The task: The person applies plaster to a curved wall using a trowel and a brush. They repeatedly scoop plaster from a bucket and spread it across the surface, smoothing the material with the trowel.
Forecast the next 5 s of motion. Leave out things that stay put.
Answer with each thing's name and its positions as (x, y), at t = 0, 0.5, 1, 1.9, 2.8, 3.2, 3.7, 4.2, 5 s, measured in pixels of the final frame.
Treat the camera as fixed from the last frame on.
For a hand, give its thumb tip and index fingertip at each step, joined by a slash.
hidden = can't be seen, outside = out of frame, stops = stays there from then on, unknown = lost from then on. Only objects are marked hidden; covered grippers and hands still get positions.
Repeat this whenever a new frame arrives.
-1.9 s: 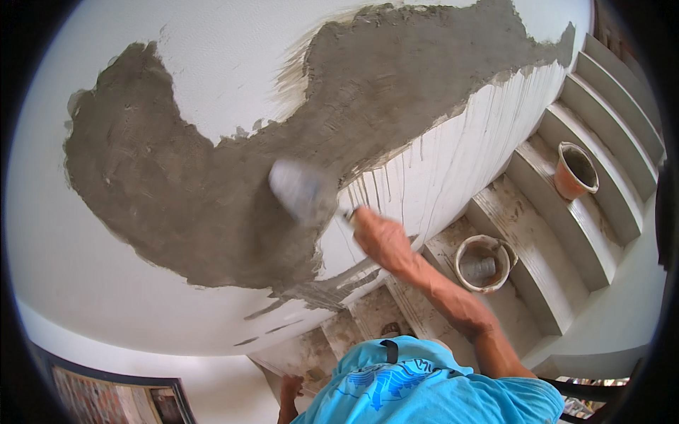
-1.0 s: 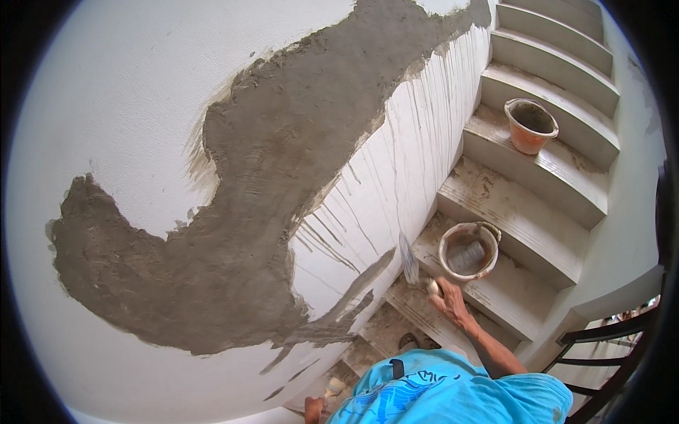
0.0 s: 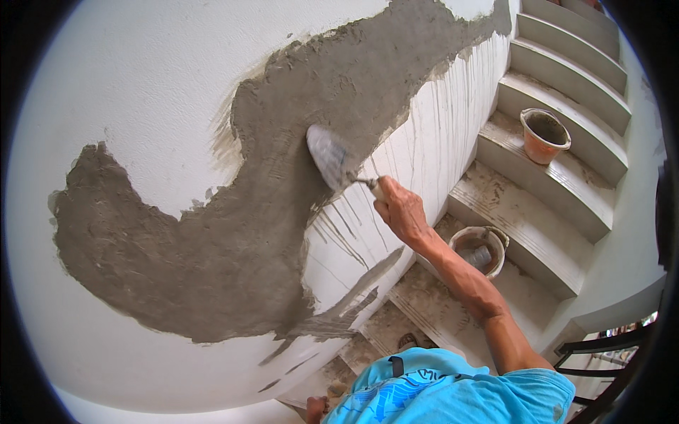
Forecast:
metal trowel with pale handle: (339, 169) (344, 157) (350, 155) (370, 165) (350, 151) (375, 151) (357, 162) (349, 172) (349, 140)
right hand: (383, 195)/(388, 185) (387, 183)/(391, 172) (397, 180)/(400, 170) (399, 200)/(405, 190) (381, 189)/(387, 179) (394, 197)/(401, 187) (384, 202)/(389, 191) (379, 209)/(385, 199) (378, 180)/(384, 170)

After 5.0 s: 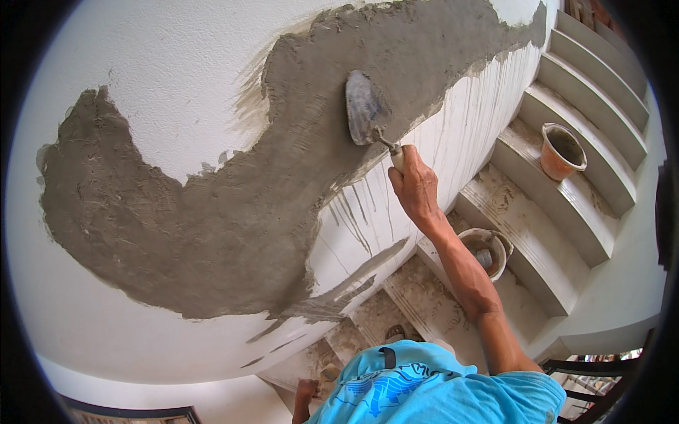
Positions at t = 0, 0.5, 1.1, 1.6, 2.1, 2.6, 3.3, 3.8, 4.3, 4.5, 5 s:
metal trowel with pale handle: (370, 123) (371, 123) (367, 119) (373, 121) (398, 141) (358, 159) (363, 119) (366, 165) (357, 193) (381, 151) (350, 181)
right hand: (396, 168)/(404, 160) (399, 171)/(407, 163) (403, 168)/(409, 154) (399, 166)/(405, 154) (416, 186)/(425, 176) (391, 195)/(397, 184) (400, 166)/(406, 153) (400, 198)/(403, 186) (390, 220)/(395, 210) (402, 191)/(408, 181) (381, 214)/(385, 203)

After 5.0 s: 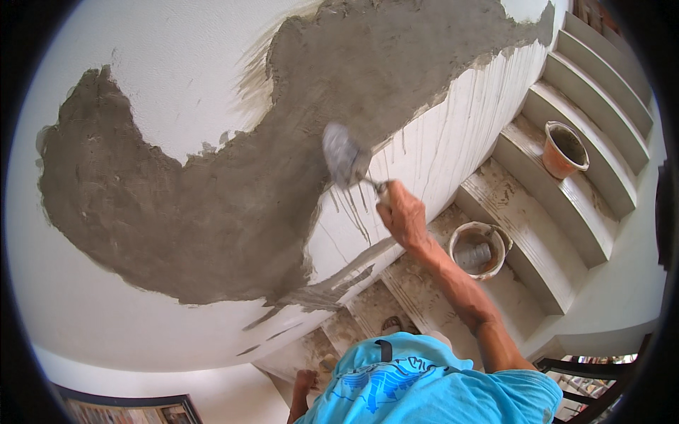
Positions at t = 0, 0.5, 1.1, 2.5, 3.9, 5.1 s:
metal trowel with pale handle: (352, 166) (323, 195) (318, 174) (272, 202) (236, 182) (315, 213)
left hand: (321, 376)/(318, 379) (324, 378)/(322, 379) (325, 378)/(325, 382) (328, 376)/(330, 382) (330, 373)/(331, 379) (330, 379)/(332, 385)
right hand: (382, 201)/(387, 191) (362, 219)/(366, 213) (361, 209)/(365, 201) (328, 224)/(330, 221) (309, 199)/(307, 198) (344, 245)/(350, 238)

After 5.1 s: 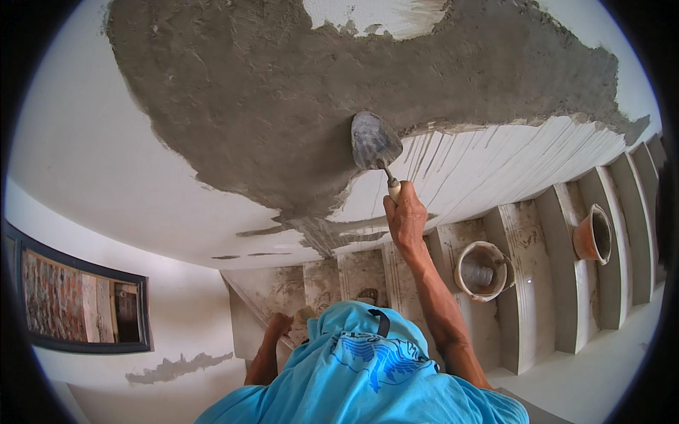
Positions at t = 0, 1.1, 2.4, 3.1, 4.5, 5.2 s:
metal trowel with pale handle: (379, 153) (376, 192) (469, 266) (466, 266) (490, 150) (474, 120)
paintbrush with wooden handle: (300, 318) (302, 308) hidden (288, 299) (298, 301) (288, 301)
left hand: (294, 319)/(293, 326) (291, 311)/(291, 315) (269, 317)/(271, 323) (273, 303)/(274, 309) (285, 307)/(284, 308) (280, 304)/(277, 305)
right hand: (389, 196)/(400, 192) (393, 235)/(405, 225) (471, 273)/(470, 276) (475, 267)/(473, 269) (478, 197)/(498, 180) (467, 171)/(483, 160)

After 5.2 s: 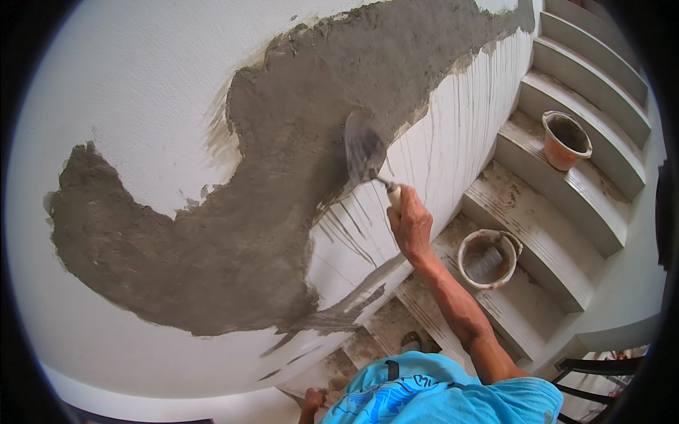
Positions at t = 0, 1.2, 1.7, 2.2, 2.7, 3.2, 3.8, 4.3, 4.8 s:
metal trowel with pale handle: (369, 160) (352, 142) (349, 112) (354, 95) (339, 84) (340, 77) (359, 82) (347, 86) (330, 109)
paintbrush with wooden handle: (334, 387) (340, 378) (343, 381) (344, 376) (346, 377) (350, 375) (348, 374) (347, 373) hidden
left hand: (328, 393)/(327, 395) (334, 390)/(333, 389) (336, 391)/(335, 393) (336, 384)/(337, 389) (340, 390)/(339, 391) (341, 382)/(344, 386) stops
right hand: (394, 207)/(399, 189) (391, 190)/(394, 174) (383, 170)/(386, 152) (391, 152)/(394, 138) (380, 146)/(383, 129) (386, 136)/(389, 120) (409, 128)/(408, 118) (408, 125)/(407, 117) (393, 146)/(392, 138)

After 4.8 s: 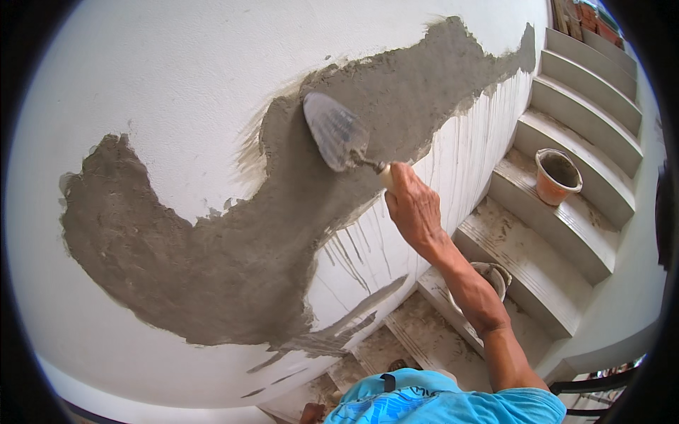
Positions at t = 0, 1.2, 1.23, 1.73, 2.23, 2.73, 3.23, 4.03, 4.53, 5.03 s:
metal trowel with pale handle: (346, 142) (302, 149) (308, 137) (302, 203) (295, 246) (338, 296) (419, 323) (430, 342) (434, 349) (381, 303)
paintbrush with wooden handle: hidden hidden hidden hidden (340, 406) (335, 402) (334, 396) (314, 293) (291, 286) (327, 358)
left hand: (326, 403)/(327, 408) (331, 412)/(327, 412) (331, 413)/(328, 412) (331, 409)/(332, 414) (332, 413)/(331, 418) (325, 408)/(327, 413) (323, 403)/(323, 410) (301, 322)/(299, 319) (286, 315)/(284, 314) (316, 370)/(311, 371)
right hand: (398, 180)/(399, 173) (371, 185)/(368, 174) (373, 177)/(371, 167) (362, 231)/(355, 212) (350, 260)/(347, 254) (381, 302)/(379, 297) (432, 348)/(438, 343) (441, 358)/(444, 362) (446, 367)/(448, 369) (405, 332)/(406, 319)

